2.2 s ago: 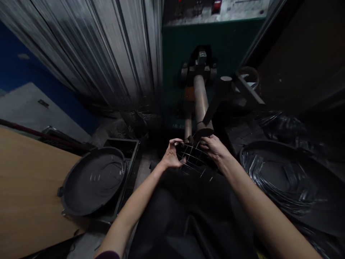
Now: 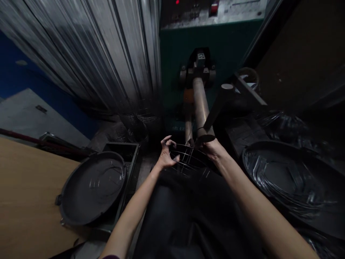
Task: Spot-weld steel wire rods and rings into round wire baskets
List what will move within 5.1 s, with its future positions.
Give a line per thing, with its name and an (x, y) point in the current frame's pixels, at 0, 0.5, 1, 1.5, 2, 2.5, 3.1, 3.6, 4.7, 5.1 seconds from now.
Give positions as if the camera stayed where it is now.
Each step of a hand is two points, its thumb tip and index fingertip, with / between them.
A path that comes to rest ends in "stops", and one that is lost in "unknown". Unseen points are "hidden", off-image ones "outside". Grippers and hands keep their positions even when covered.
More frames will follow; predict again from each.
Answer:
round wire basket with arched handles: (190, 158) (200, 168) (210, 191) outside outside outside (212, 238) (203, 238) (201, 224) (197, 222)
left hand: (179, 156)/(172, 140) (182, 175)/(186, 156) (209, 182)/(212, 184) (220, 218)/(205, 206) (186, 241)/(199, 226) (188, 215)/(197, 203) (195, 176)/(200, 167) (188, 161)/(189, 157) (186, 151)/(187, 147) (186, 150)/(185, 149)
right hand: (194, 136)/(200, 135) (211, 129)/(219, 136) (207, 217)/(198, 214) (281, 258)/(259, 223) outside/(272, 252) (264, 245)/(249, 219) (230, 183)/(218, 170) (211, 165)/(202, 157) (207, 155)/(200, 150) (202, 152)/(202, 153)

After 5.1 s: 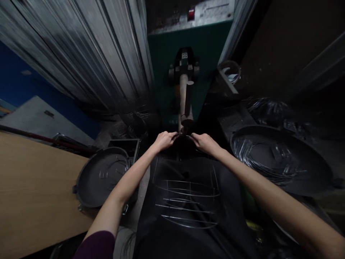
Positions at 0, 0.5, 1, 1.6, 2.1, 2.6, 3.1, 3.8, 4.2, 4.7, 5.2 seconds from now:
round wire basket with arched handles: (188, 190) (190, 188) (188, 185) (180, 173) (181, 151) (178, 153) (171, 149) (168, 149) (168, 150) (168, 151) (166, 147)
short steel rod: hidden hidden hidden hidden hidden hidden (196, 142) (186, 139) (186, 139) (187, 137) (182, 133)
left hand: (178, 136)/(178, 137) (178, 136)/(178, 136) (176, 137)/(177, 139) (156, 168)/(161, 170) (160, 148)/(165, 151) (161, 147)/(164, 150) (154, 146)/(158, 148) (152, 146)/(156, 149) (151, 144)/(157, 147) (152, 144)/(156, 145) (150, 142)/(154, 144)
right hand: (191, 138)/(192, 139) (192, 137)/(194, 140) (201, 145)/(202, 151) (231, 158)/(223, 155) (283, 210)/(286, 210) (249, 172)/(248, 172) (195, 141)/(196, 143) (186, 140)/(189, 141) (185, 139)/(189, 140) (186, 139)/(189, 140) (178, 152)/(180, 154)

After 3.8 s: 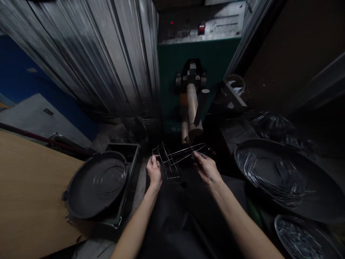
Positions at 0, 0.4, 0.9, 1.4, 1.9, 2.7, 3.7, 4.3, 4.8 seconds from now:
round wire basket with arched handles: (171, 159) (171, 160) (171, 160) (169, 156) (178, 167) (181, 172) (175, 163) (174, 159) (173, 159)
short steel rod: (192, 150) (191, 149) (192, 147) (187, 142) hidden hidden hidden hidden hidden
short steel rod: hidden hidden hidden hidden hidden hidden (199, 155) (192, 150) (191, 148)
left hand: (154, 154)/(158, 157) (154, 152)/(159, 155) (154, 151)/(158, 153) (152, 149)/(157, 152) (164, 178)/(165, 173) (166, 164)/(168, 175) (157, 157)/(160, 161) (156, 152)/(160, 156) (156, 149)/(160, 155)
right hand: (192, 151)/(194, 152) (191, 150)/(195, 150) (191, 149)/(194, 151) (185, 164)/(185, 166) (189, 166)/(187, 169) (283, 228)/(287, 236) (199, 156)/(200, 158) (192, 152)/(194, 153) (191, 149)/(194, 150)

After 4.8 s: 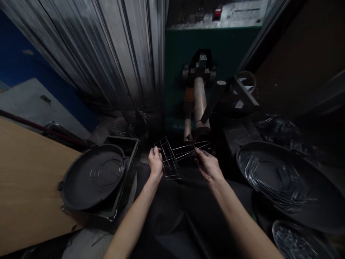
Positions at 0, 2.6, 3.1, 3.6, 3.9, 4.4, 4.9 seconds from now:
round wire basket: (105, 171) (103, 177) (109, 174) (129, 151) (192, 187) (188, 188) (197, 190)
left hand: (157, 145)/(160, 151) (111, 175)/(109, 169) (118, 173)/(115, 174) (112, 153)/(117, 155) (204, 180)/(200, 179) (177, 178)/(173, 164) (193, 177)/(191, 169)

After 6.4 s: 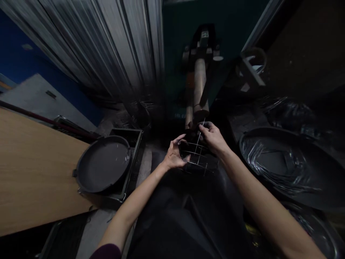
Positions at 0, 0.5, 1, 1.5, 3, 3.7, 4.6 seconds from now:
round wire basket: (193, 156) (196, 150) (191, 144) stops
bent steel wire handle: (199, 138) (194, 132) (194, 134) hidden (215, 125) (215, 125) (196, 130)
bent steel wire handle: hidden hidden hidden hidden (325, 147) (238, 144) (202, 130)
left hand: (189, 156)/(183, 135) (187, 147)/(179, 126) (186, 141)/(180, 121) (185, 140)/(179, 117) (227, 175)/(235, 172) (230, 158)/(230, 160) (181, 139)/(175, 121)
right hand: (197, 124)/(200, 124) (194, 118)/(199, 120) (192, 115)/(198, 117) unknown

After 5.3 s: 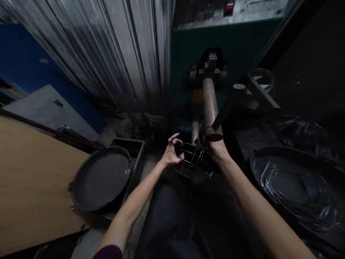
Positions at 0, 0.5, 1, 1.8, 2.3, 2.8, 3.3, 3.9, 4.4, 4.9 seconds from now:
round wire basket: (194, 160) (194, 162) (225, 233) (205, 215) (204, 215) (204, 213) (199, 211) (206, 209) (204, 193) (203, 169)
bent steel wire handle: (198, 153) (207, 153) (231, 161) (209, 168) (215, 173) (215, 178) (222, 175) (214, 166) (211, 154) (207, 151)
bent steel wire handle: (202, 154) (211, 155) (238, 165) (215, 173) (223, 178) (217, 180) (225, 177) (217, 167) (215, 156) (215, 148)
left hand: (183, 154)/(178, 134) (184, 153)/(181, 133) (211, 227)/(221, 201) (224, 185)/(227, 181) (231, 187)/(240, 191) (210, 169)/(212, 157) (215, 165)/(217, 166) (184, 221)/(195, 206) (193, 195)/(194, 177) (194, 171)/(190, 152)
right hand: (203, 130)/(207, 132) (206, 126)/(207, 127) (247, 191)/(245, 186) (212, 163)/(205, 156) (208, 205)/(203, 202) (194, 215)/(188, 212) (226, 226)/(222, 233) (209, 183)/(211, 185) (205, 166)/(209, 166) (206, 145)/(212, 146)

